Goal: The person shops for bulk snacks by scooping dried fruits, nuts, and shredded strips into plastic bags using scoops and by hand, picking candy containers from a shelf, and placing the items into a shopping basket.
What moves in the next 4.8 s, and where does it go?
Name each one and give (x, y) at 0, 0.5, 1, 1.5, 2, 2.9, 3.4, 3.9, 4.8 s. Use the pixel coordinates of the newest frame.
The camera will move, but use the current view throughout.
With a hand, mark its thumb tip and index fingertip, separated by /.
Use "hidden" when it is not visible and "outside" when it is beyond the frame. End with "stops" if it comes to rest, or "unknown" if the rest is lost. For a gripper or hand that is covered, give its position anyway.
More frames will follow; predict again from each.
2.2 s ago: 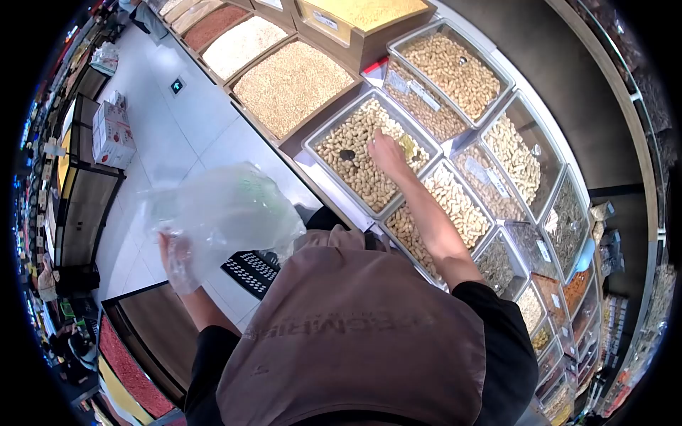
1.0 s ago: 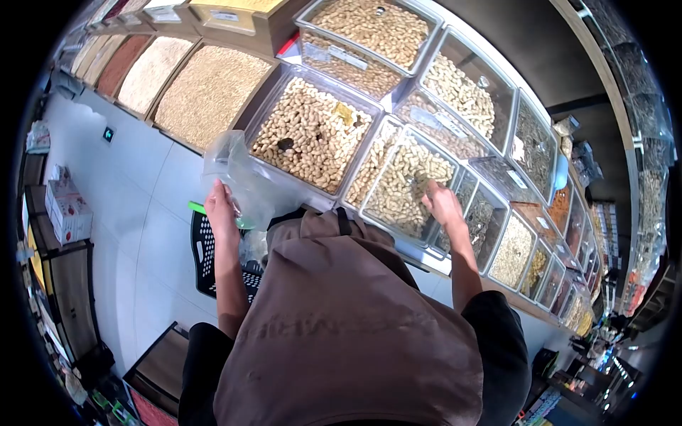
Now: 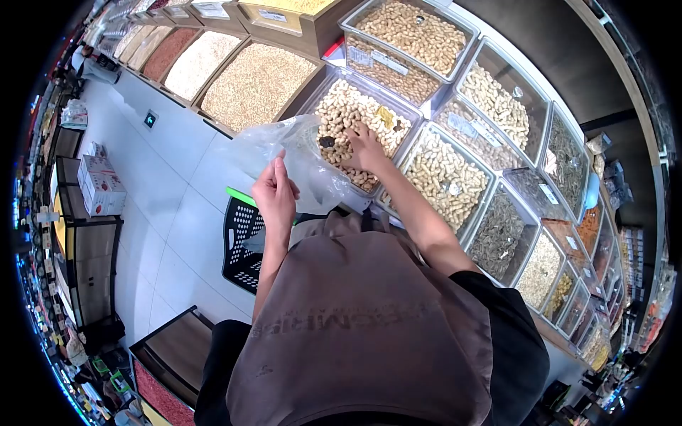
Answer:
clear plastic bag for peanuts: (290, 160) (312, 154) (306, 151) (325, 131) (322, 102) (334, 119) (333, 86) (336, 91) (333, 96)
left hand: (280, 161)/(286, 153) (298, 159)/(305, 151) (323, 144)/(329, 141) (315, 120)/(327, 116) (309, 95)/(311, 101) (360, 101)/(365, 92) (339, 67)/(340, 60) (331, 73)/(330, 62) (339, 71)/(329, 77)
right hand: (346, 165)/(348, 130) (352, 142)/(359, 133) (356, 124)/(355, 126) (335, 141)/(338, 145) (359, 110)/(361, 84) (366, 103)/(365, 105) (310, 110)/(315, 104) (357, 103)/(371, 84) (364, 76)/(360, 83)

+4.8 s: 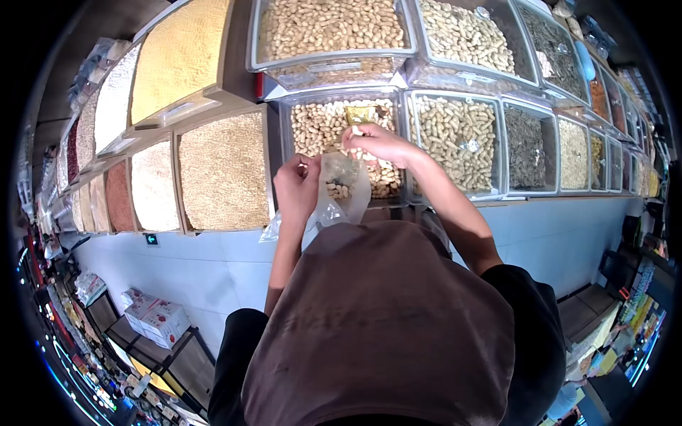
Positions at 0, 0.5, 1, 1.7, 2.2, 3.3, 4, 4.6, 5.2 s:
clear plastic bag for peanuts: (337, 192) (334, 185) (337, 188) (344, 199) (350, 208) (350, 209) (349, 209) (348, 197) (341, 214)
left hand: (318, 158)/(314, 171) (300, 151)/(305, 164) (278, 157)/(287, 168) (273, 184)/(286, 192) (289, 185)/(304, 193) (290, 206)/(301, 216) (293, 202)/(305, 211) (284, 190)/(294, 194) (293, 208)/(305, 216)
right hand: (347, 143)/(346, 148) (324, 193)/(319, 188) (363, 172)/(360, 144) (363, 145)/(359, 138) (353, 155)/(351, 150) (341, 106)/(336, 99) (356, 117)/(352, 112) (371, 193)/(367, 168) (361, 155)/(363, 138)

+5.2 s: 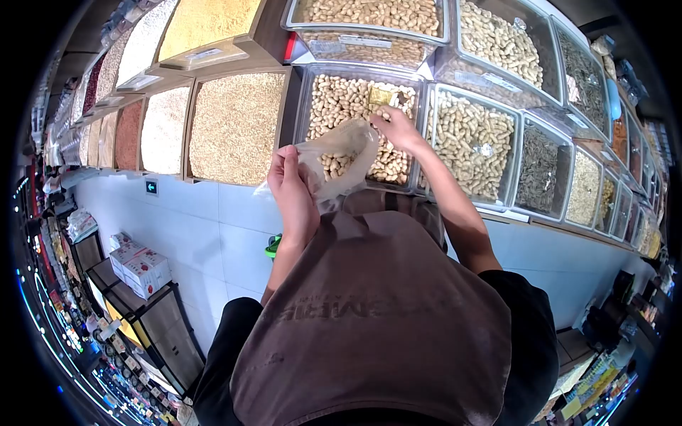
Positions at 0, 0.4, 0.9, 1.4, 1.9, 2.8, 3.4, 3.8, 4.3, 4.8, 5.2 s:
clear plastic bag for peanuts: (336, 162) (344, 164) (317, 166) (334, 152) (307, 162) (333, 268) (413, 366) (404, 383) (393, 381) (373, 376) (339, 307)
left hand: (289, 146)/(299, 156) (298, 141)/(307, 148) (263, 150)/(273, 157) (287, 126)/(295, 133) (289, 131)/(296, 138) (247, 293)/(267, 283) (419, 391)/(422, 386) (381, 419)/(384, 416) (364, 401)/(360, 399) (365, 376)/(363, 371) (344, 315)/(344, 312)
right hand: (370, 121)/(375, 107) (326, 183)/(329, 177) (381, 125)/(371, 123) (372, 147)/(374, 140) (337, 115)/(341, 124) (377, 266)/(370, 217) (420, 359)/(397, 346) (415, 356)/(404, 352) (402, 383)/(397, 379) (362, 368)/(363, 367) (342, 305)/(345, 301)

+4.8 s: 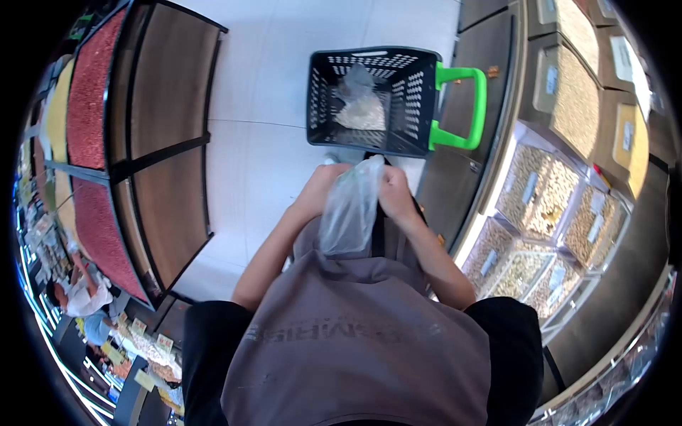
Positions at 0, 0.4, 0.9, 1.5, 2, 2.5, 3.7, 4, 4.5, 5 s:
clear plastic bag for peanuts: (350, 204) (370, 108) (362, 97) (350, 349) stops
black shopping basket with green handle: (373, 103) (373, 103) (373, 103) (375, 85) outside (318, 65) (344, 364) (349, 370) (347, 387) (346, 393)
left hand: (357, 190)/(356, 179) (357, 114)/(357, 114) (351, 117)/(353, 117) (464, 130)/(456, 120) (497, 28)/(488, 33) (380, 69)/(381, 73) (353, 353)/(355, 352) (356, 364)/(356, 361) (356, 383)/(357, 381) (350, 389)/(352, 388)
right hand: (367, 178)/(360, 178) (382, 114)/(384, 118) (371, 121)/(372, 122) (458, 64)/(468, 60) outside (371, 24)/(377, 18) (331, 354)/(330, 355) (337, 366)/(334, 365) (342, 385)/(341, 384) (339, 392)/(336, 390)

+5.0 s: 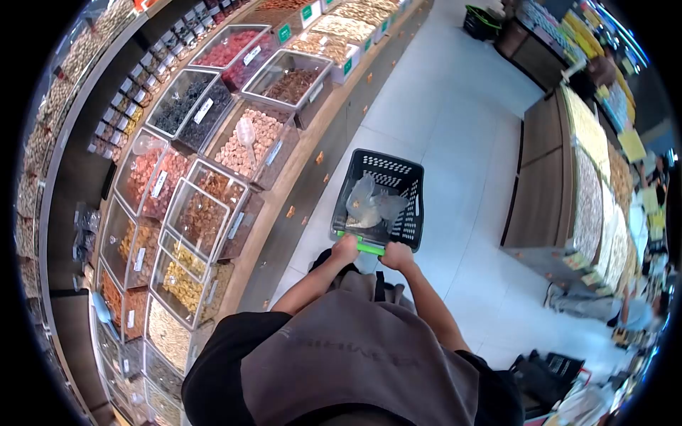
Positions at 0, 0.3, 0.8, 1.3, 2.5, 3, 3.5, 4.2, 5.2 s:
black shopping basket with green handle: (379, 200) (386, 166) (395, 117) (408, 108) (409, 105) (407, 106) (416, 95) (417, 84) (416, 70)
left hand: (358, 250)/(354, 245) (367, 201)/(368, 198) (373, 121)/(374, 116) (388, 104)/(386, 101) (379, 223)/(377, 224) (390, 212)/(385, 217) (406, 87)/(406, 92) (397, 62)/(397, 64) (396, 20)/(393, 18)
right hand: (382, 258)/(389, 256) (395, 205)/(402, 206) (398, 125)/(404, 128) (408, 112)/(414, 117) (424, 112)/(429, 114) (419, 112)/(422, 114) (424, 97)/(423, 100) (404, 71)/(402, 73) (429, 71)/(432, 77)

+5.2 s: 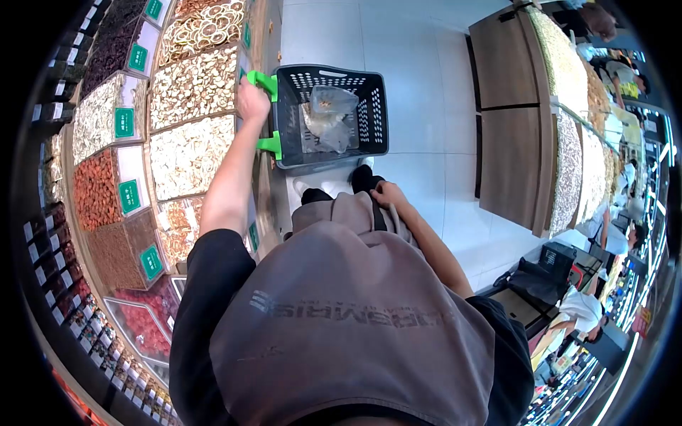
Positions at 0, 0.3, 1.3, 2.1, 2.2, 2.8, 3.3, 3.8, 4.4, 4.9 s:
clear plastic bag for peanuts: (330, 108) (330, 108) (330, 108) (330, 108) (330, 108) (330, 108) (330, 108) (333, 110) (342, 112) (350, 138)
clear plastic bag of pinkish snacks: (334, 135) (334, 135) (334, 135) (330, 148) (331, 148) (373, 141) (364, 150) (352, 134) (349, 117) hidden
left hand: (260, 92)/(251, 85) (336, 171)/(327, 160) (354, 133)/(353, 134) (331, 126)/(329, 139) (334, 136)/(330, 139) (387, 132)/(381, 123) (359, 135)/(355, 138) (352, 140)/(354, 142) (322, 99)/(321, 107) (373, 134)/(373, 134)
right hand: (371, 192)/(377, 193) (396, 167)/(401, 168) (370, 139)/(371, 140) (340, 141)/(343, 142) (341, 142)/(344, 143) (377, 117)/(367, 116) (367, 129)/(359, 135) (348, 99)/(353, 100) (354, 112)/(357, 118) (361, 151)/(361, 152)

